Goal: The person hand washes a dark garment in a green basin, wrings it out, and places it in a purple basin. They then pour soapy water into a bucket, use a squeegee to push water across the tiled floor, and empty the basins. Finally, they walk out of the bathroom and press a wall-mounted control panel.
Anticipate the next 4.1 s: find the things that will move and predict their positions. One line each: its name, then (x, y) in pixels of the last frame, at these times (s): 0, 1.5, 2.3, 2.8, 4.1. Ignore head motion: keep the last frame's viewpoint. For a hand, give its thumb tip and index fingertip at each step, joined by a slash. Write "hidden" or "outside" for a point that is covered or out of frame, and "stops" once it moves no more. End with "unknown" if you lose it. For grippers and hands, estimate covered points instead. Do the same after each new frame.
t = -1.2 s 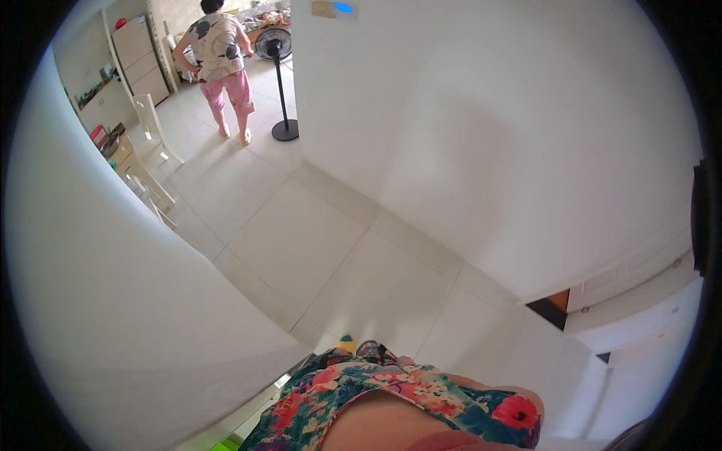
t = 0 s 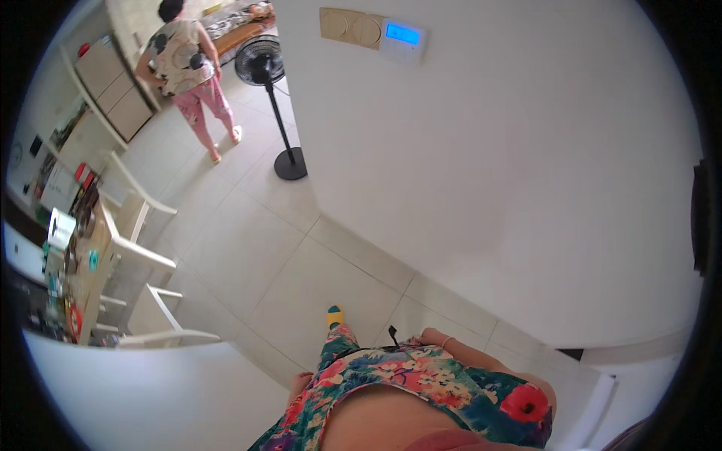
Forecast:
left hand: (311, 376)/(311, 373) (333, 282)/(335, 283) (314, 258)/(318, 260) (311, 253)/(313, 254) (319, 248)/(321, 252)
right hand: (416, 341)/(426, 343) (452, 68)/(462, 66) (447, 54)/(462, 57) (443, 48)/(458, 50) (434, 278)/(436, 275)

